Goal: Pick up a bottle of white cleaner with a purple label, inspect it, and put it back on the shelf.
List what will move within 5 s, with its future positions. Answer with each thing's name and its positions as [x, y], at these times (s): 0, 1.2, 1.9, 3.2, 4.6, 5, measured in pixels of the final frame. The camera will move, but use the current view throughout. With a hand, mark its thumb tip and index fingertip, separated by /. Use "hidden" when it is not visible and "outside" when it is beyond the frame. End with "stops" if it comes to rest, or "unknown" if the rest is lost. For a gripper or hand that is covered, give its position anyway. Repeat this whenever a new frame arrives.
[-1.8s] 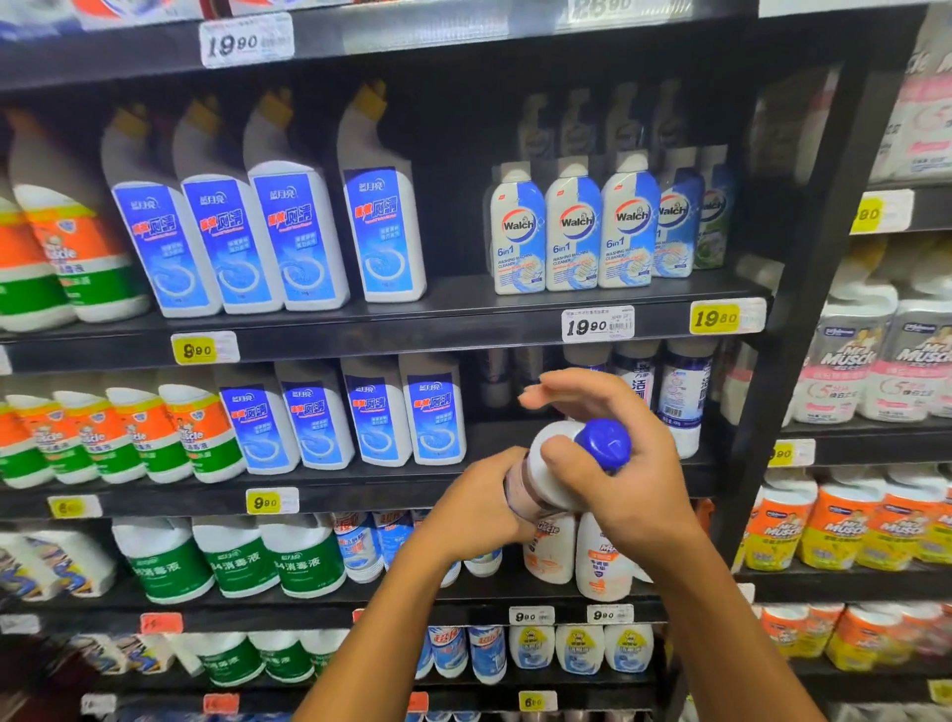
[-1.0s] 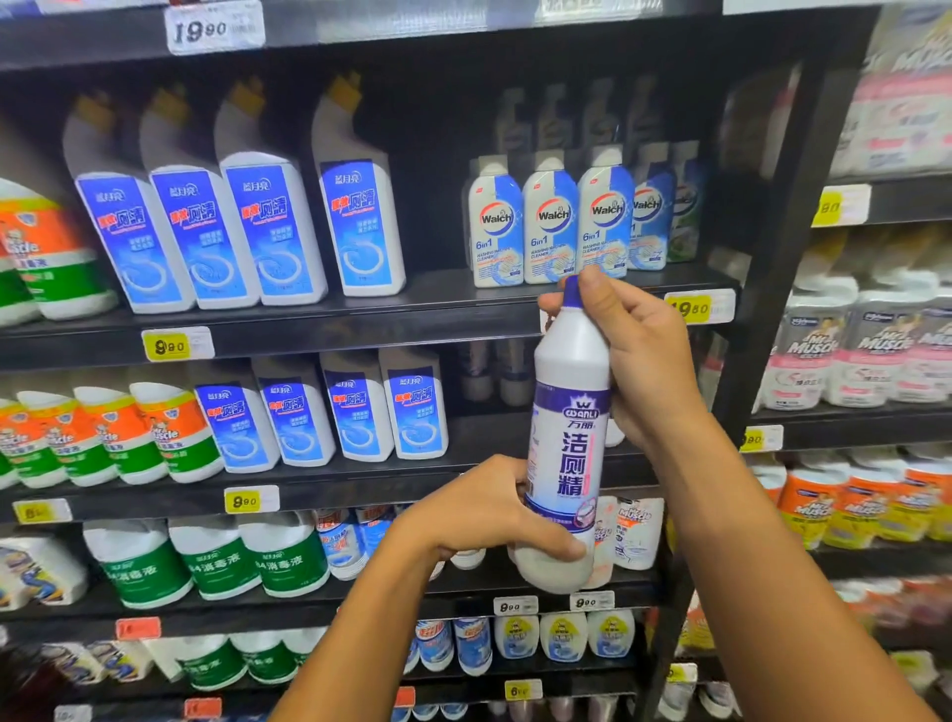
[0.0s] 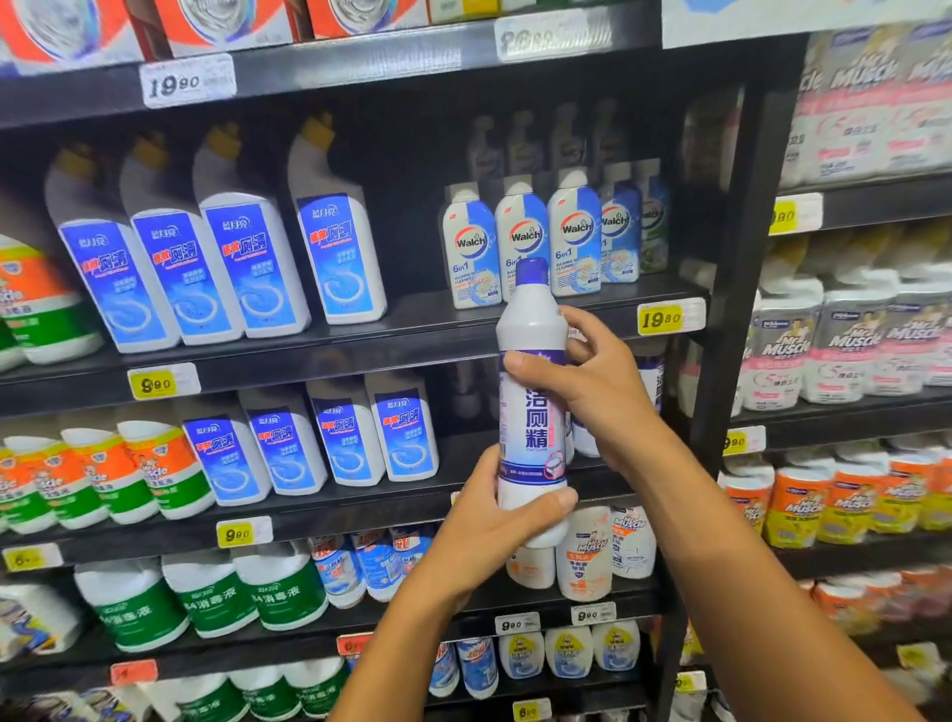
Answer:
white cleaner bottle with purple label: [533, 412] [503, 440] [551, 421] [510, 435] [466, 417] [468, 418]
left hand: [572, 498]/[548, 452] [526, 494]/[566, 482] [562, 488]/[572, 467] [522, 494]/[512, 446] [478, 438]/[464, 416] [479, 439]/[467, 417]
right hand: [507, 363]/[535, 316] [524, 341]/[498, 347] [542, 352]/[541, 327] [501, 432]/[499, 368] [465, 381]/[473, 396] [464, 380]/[472, 390]

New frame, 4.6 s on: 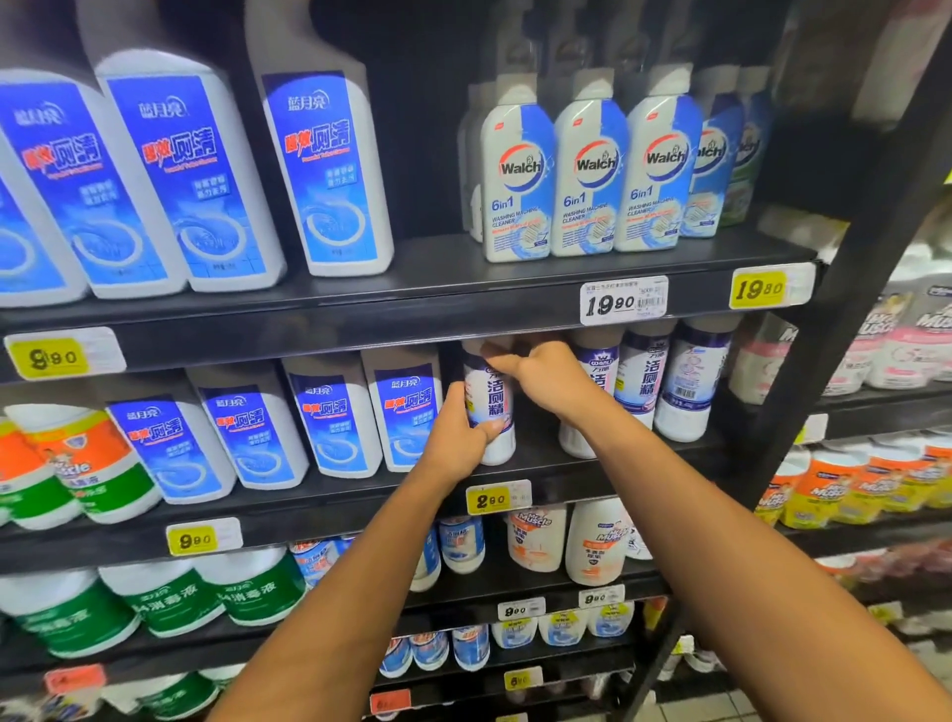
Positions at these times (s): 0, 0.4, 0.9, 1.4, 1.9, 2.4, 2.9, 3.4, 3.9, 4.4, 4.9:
white cleaner bottle with purple label: [593, 380] [593, 380] [593, 380] [593, 389] [599, 438] [597, 474] [608, 477] [639, 460] [659, 468] [652, 469] [647, 468]
left hand: [500, 423]/[481, 394] [501, 424]/[483, 395] [552, 444]/[534, 414] [617, 429]/[587, 393] [625, 481]/[603, 461] [618, 532]/[600, 490] [665, 559]/[597, 496] [686, 580]/[630, 517] [685, 575]/[654, 513] [677, 581]/[653, 518] [681, 570]/[657, 527]
right hand: [491, 356]/[502, 375] [492, 355]/[503, 368] [606, 363]/[606, 358] [614, 364]/[616, 362] [605, 381]/[588, 387] [597, 395]/[576, 411] [632, 407]/[586, 417] [682, 392]/[627, 396] [692, 385]/[621, 398] [681, 379]/[609, 394] [666, 367]/[606, 391]

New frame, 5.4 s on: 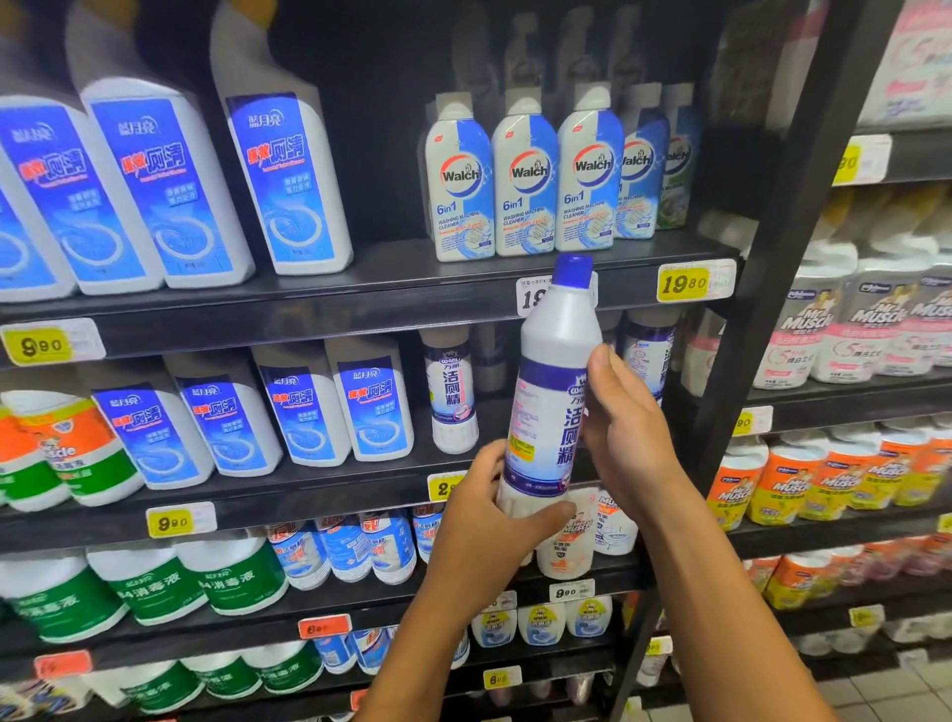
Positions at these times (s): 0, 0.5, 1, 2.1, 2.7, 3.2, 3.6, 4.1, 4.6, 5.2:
white cleaner bottle with purple label: [547, 409] [511, 411] [492, 415] [472, 372] [445, 362] [469, 346] [545, 361] [612, 451] [620, 514] [544, 468]
left hand: [574, 511]/[536, 443] [527, 440]/[495, 388] [489, 415]/[487, 392] [506, 470]/[475, 399] [427, 477]/[464, 427] [494, 462]/[458, 410] [563, 466]/[539, 410] [634, 546]/[603, 493] [637, 607]/[614, 547] [553, 521]/[552, 495]
right hand: [590, 356]/[554, 345] [491, 476]/[507, 351] [470, 494]/[478, 366] [467, 331]/[479, 284] [497, 244]/[417, 253] [494, 252]/[461, 268] [552, 283]/[533, 291] [602, 364]/[580, 359] [610, 398]/[581, 414] [530, 437]/[525, 424]

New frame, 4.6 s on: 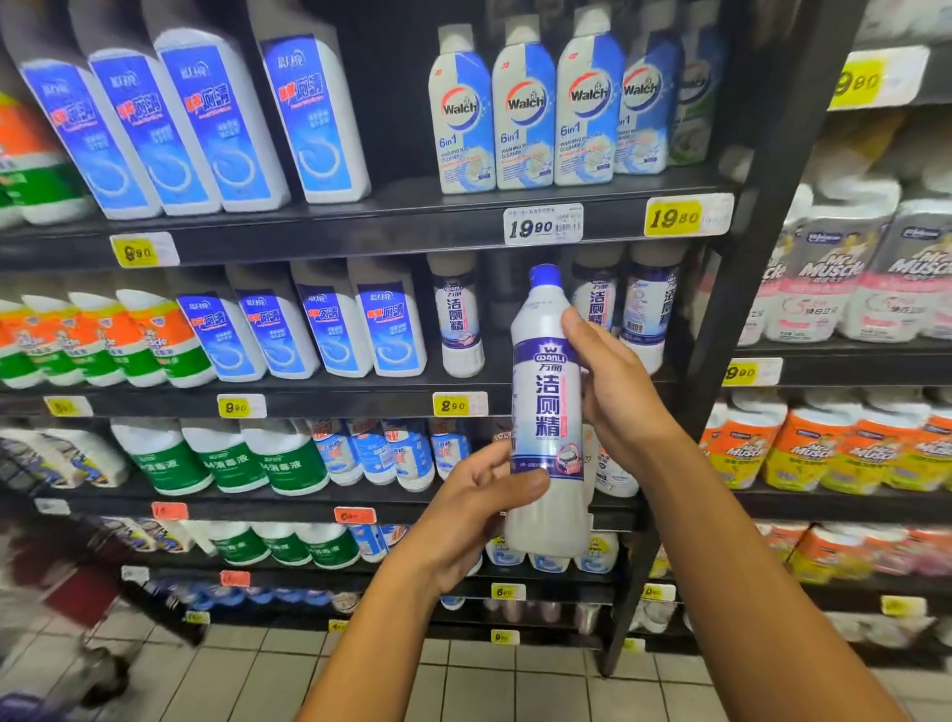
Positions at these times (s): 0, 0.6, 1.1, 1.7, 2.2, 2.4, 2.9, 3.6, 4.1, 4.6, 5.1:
white cleaner bottle with purple label: [546, 412] [507, 381] [503, 317] [506, 316] [500, 314] stops
white cleaner bottle with purple label: [593, 302] [593, 302] [593, 302] [593, 302] [593, 302] [593, 302] [593, 302] [588, 310] [573, 320] [545, 366] [502, 390]
left hand: [546, 486]/[554, 450] [513, 428]/[522, 411] [462, 361]/[441, 329] [465, 368]/[447, 331] [456, 366]/[446, 335] [457, 365]/[449, 332] [504, 365]/[504, 336] [599, 358]/[584, 330] [585, 365]/[580, 347] [553, 409]/[559, 409] [505, 447]/[515, 426]
right hand: [555, 314]/[535, 330] [504, 355]/[507, 347] [500, 302]/[522, 284] [505, 359]/[526, 315] [500, 357]/[513, 323] [500, 356]/[516, 320] [588, 317]/[598, 300] [600, 314]/[597, 314] [588, 317]/[597, 316] [579, 328]/[560, 337] [534, 355]/[528, 349]

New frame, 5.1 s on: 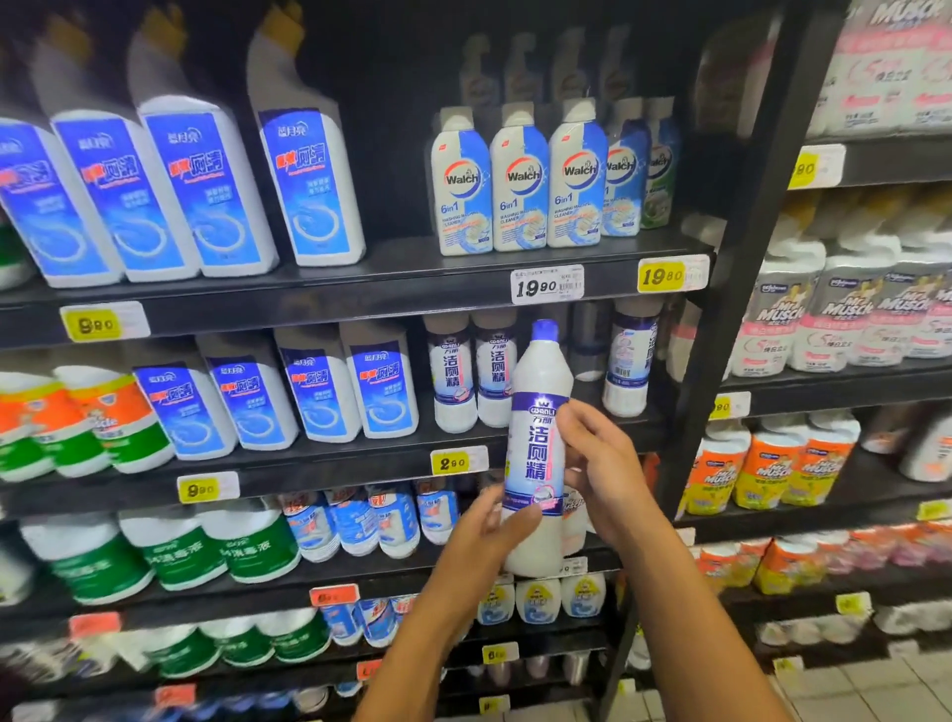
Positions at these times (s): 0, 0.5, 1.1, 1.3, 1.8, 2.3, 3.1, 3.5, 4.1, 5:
white cleaner bottle with purple label: [537, 451] [530, 448] [544, 432] [545, 421] [555, 421] [557, 423] [547, 432] [543, 441] [552, 437] [540, 449]
left hand: [547, 509]/[539, 484] [534, 515]/[531, 480] [551, 514]/[556, 472] [576, 518]/[547, 464] [596, 523]/[535, 465] [545, 509]/[592, 498] [565, 530]/[568, 493] [558, 536]/[573, 512] [563, 537]/[566, 495] [550, 515]/[537, 451]
right hand: [555, 412]/[543, 405] [550, 423]/[539, 391] [577, 401]/[556, 375] [581, 405]/[553, 380] [591, 410]/[562, 391] [591, 398]/[544, 387] [588, 397]/[563, 384] [578, 399]/[543, 391] [586, 408]/[546, 391] [532, 506]/[530, 400]

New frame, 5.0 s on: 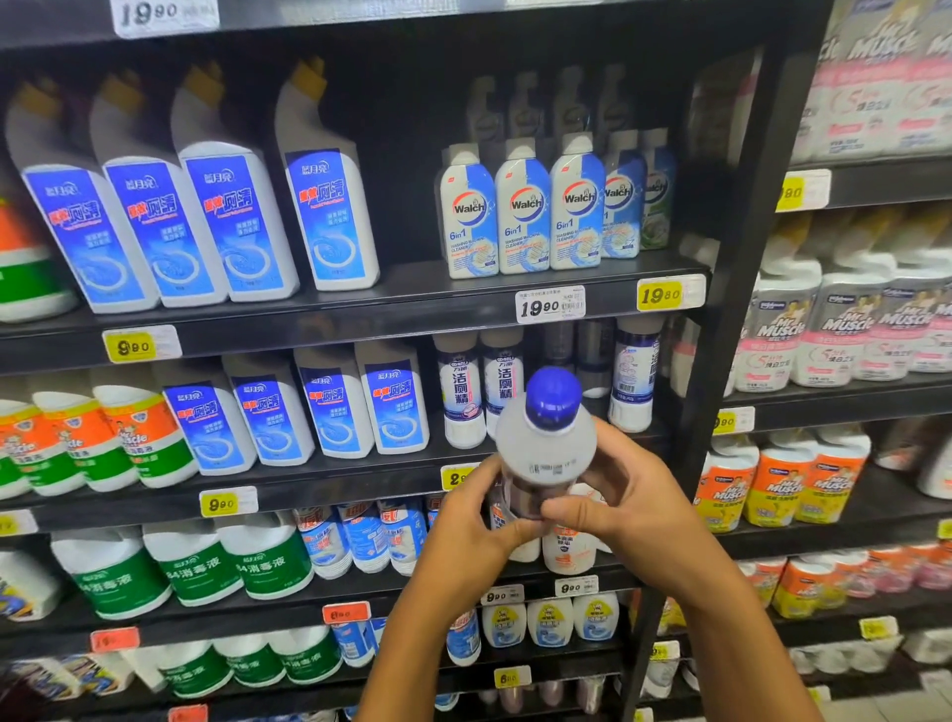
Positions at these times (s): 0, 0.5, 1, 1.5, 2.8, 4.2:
white cleaner bottle with purple label: [543, 454] [529, 468] [528, 459] [542, 462] [543, 425] [525, 368]
left hand: [556, 521]/[542, 459] [513, 481]/[523, 435] [550, 541]/[535, 477] [540, 545]/[539, 488] [510, 450]/[548, 443] [559, 455]/[521, 398]
right hand: [536, 510]/[534, 410] [513, 514]/[515, 420] [525, 503]/[524, 403] [544, 440]/[536, 395] [546, 352]/[508, 380] [505, 364]/[530, 300]

